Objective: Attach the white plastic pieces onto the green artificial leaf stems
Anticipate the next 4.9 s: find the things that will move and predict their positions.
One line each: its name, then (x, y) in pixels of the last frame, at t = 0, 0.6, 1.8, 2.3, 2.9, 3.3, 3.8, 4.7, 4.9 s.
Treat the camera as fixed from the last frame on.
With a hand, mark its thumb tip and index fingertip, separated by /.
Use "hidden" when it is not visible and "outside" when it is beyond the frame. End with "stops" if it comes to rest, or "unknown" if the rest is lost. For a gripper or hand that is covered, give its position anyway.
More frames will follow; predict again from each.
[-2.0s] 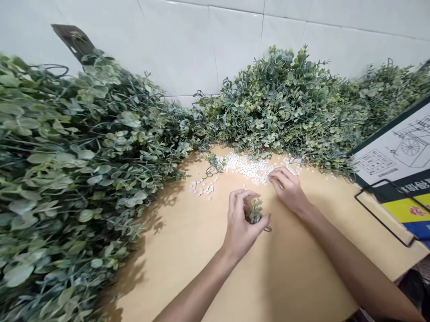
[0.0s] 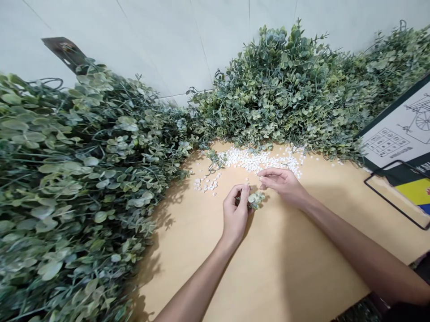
small white plastic bud: (261, 182) (260, 184) (257, 189) (256, 189) (255, 187) (256, 188) (256, 189) (252, 188) (248, 181)
right hand: (260, 181)/(258, 176) (258, 190)/(259, 182) (258, 198)/(257, 189) (257, 194)/(255, 191) (257, 193)/(256, 188) (256, 194)/(257, 190) (256, 194)/(254, 190) (259, 185)/(258, 181) (274, 164)/(274, 161)

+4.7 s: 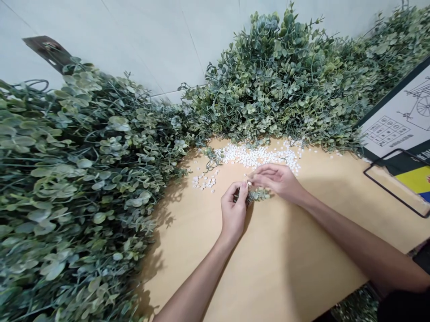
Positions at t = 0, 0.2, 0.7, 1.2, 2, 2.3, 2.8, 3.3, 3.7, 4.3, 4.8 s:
green artificial leaf sprig: (255, 194) (252, 188) (252, 187) (250, 187) (245, 190) (249, 189) (250, 187) (251, 188) (252, 191) (253, 193) (255, 194)
small white plastic bud: (249, 183) (245, 177) (248, 177) (245, 182) (236, 184) hidden hidden hidden hidden hidden hidden
small white plastic bud: hidden hidden hidden hidden hidden hidden hidden hidden hidden (259, 172) (256, 181)
left hand: (247, 183)/(250, 192) (246, 182)/(248, 186) (264, 192)/(250, 185) (261, 188)/(249, 184) (255, 187)/(245, 187) (264, 192)/(240, 183) (254, 187)/(247, 181) (252, 185)/(250, 182) (250, 184)/(250, 184) (250, 183)/(252, 190) (252, 185)/(252, 194)
right hand: (255, 180)/(255, 176) (271, 158)/(271, 155) (267, 170)/(263, 171) (270, 169)/(261, 169) (273, 169)/(266, 168) (269, 169)/(266, 167) (271, 169)/(268, 170) (271, 168)/(269, 170) (270, 167)/(269, 169) (260, 173)/(258, 173) (257, 186)/(255, 176)

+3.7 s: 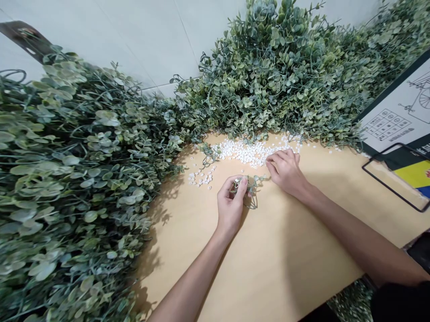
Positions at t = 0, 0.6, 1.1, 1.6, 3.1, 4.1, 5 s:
green artificial leaf sprig: (249, 188) (250, 189) (251, 191) (253, 193) (254, 193) (243, 187) (236, 188)
small white plastic bud: hidden (256, 168) (253, 177) (254, 180) (254, 183) hidden hidden
left hand: (247, 180)/(247, 181) (247, 180)/(249, 186) (249, 181)/(249, 190) (250, 182)/(250, 190) (251, 184)/(252, 188) (256, 185)/(246, 185) (247, 180)/(246, 182)
right hand: (268, 163)/(266, 165) (257, 170)/(255, 169) (254, 182)/(252, 172) (255, 183)/(254, 174) (255, 189)/(257, 178) (270, 163)/(265, 162) (265, 168)/(259, 167)

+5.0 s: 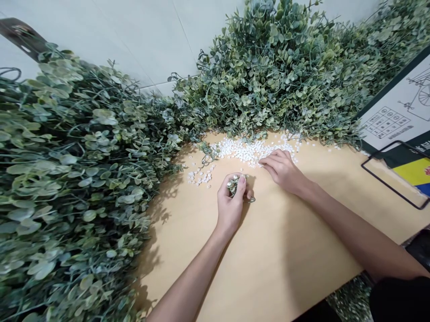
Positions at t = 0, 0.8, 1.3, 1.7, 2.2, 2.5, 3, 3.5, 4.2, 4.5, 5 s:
left hand: (246, 178)/(245, 180) (243, 177)/(244, 184) (244, 176)/(245, 186) (245, 176)/(248, 181) (244, 176)/(245, 185) (244, 176)/(244, 187) (245, 177)/(244, 190) (246, 177)/(244, 189) (249, 178)/(248, 193) stops
right hand: (264, 166)/(258, 165) (263, 164)/(259, 165) (263, 165)/(256, 164) (260, 170)/(252, 169) (253, 174)/(255, 165) (252, 174)/(254, 170) (250, 182)/(254, 171) (251, 188)/(255, 170) (253, 194)/(254, 174) stops

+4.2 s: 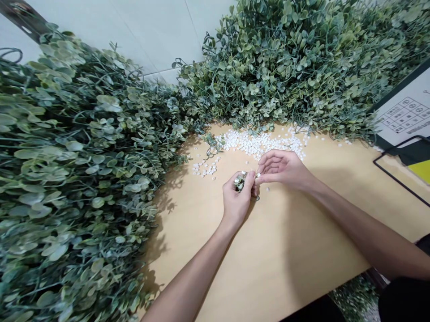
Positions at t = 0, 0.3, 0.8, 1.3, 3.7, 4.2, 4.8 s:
green artificial leaf sprig: (213, 143) (213, 143) (213, 143) (213, 143) (213, 143) (210, 144) (225, 145)
left hand: (255, 171)/(254, 186) (256, 171)/(254, 186) (257, 172)/(255, 186) (257, 172)/(255, 187) (255, 180)/(263, 170) (245, 175)/(242, 168) (226, 165)/(228, 160)

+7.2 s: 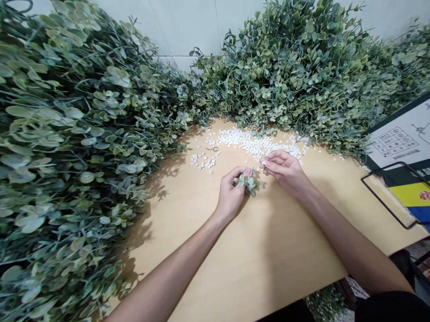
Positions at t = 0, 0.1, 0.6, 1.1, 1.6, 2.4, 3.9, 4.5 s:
small white plastic bud: (263, 166) (260, 167) (257, 170) (256, 170) (256, 172) (255, 172) (232, 168) (229, 172)
left hand: (250, 171)/(253, 178) (251, 171)/(253, 179) (255, 173)/(254, 182) (256, 173)/(254, 183) (254, 173)/(254, 180) (255, 174)/(255, 181) (248, 167)/(242, 169) (252, 172)/(239, 171)
right hand: (265, 165)/(269, 159) (264, 168)/(267, 162) (260, 172)/(265, 166) (261, 173)/(265, 167) (259, 174)/(265, 169) (259, 177)/(266, 170) (254, 175)/(257, 169) (263, 169)/(258, 164)

